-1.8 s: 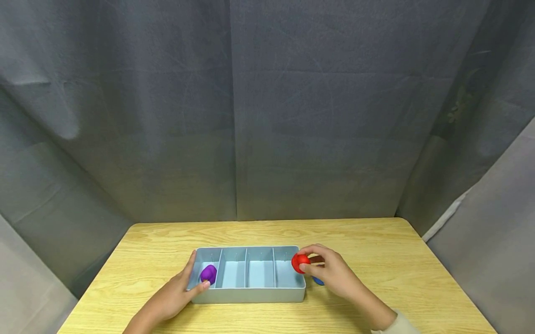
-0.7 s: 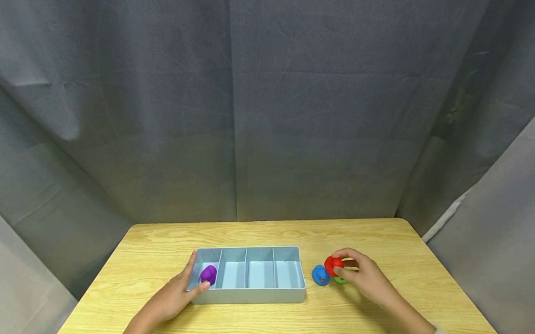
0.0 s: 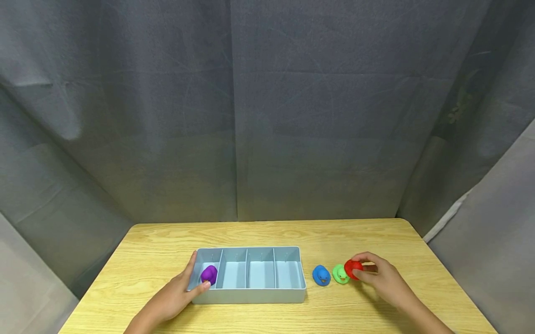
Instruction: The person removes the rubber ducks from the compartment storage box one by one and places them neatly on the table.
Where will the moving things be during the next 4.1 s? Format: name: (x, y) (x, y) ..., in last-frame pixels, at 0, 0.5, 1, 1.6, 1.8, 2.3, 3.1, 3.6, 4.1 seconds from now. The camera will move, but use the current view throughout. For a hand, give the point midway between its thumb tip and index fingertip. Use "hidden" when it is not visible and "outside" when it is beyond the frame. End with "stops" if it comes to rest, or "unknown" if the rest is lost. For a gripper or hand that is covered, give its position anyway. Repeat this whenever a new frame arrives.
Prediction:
right hand: (357, 263) (362, 267) (363, 271) (363, 263) (359, 259) (338, 255) (291, 261) (271, 262) (253, 265)

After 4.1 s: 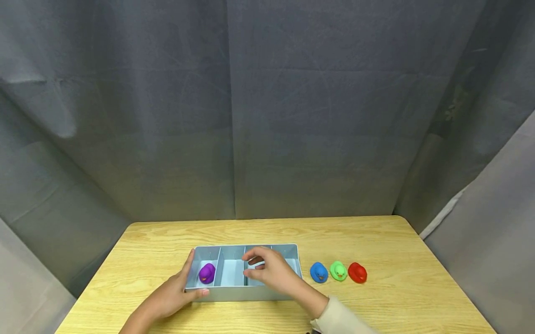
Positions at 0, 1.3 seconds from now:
right hand: (251, 263) (212, 267)

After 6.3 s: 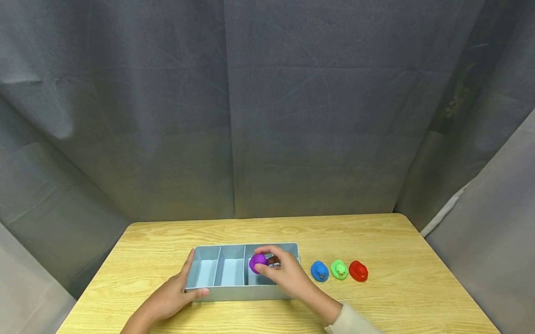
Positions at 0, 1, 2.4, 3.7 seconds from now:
purple rubber duck: (258, 263) (287, 264) (352, 266) (377, 271)
right hand: (262, 257) (291, 258) (356, 258) (380, 265)

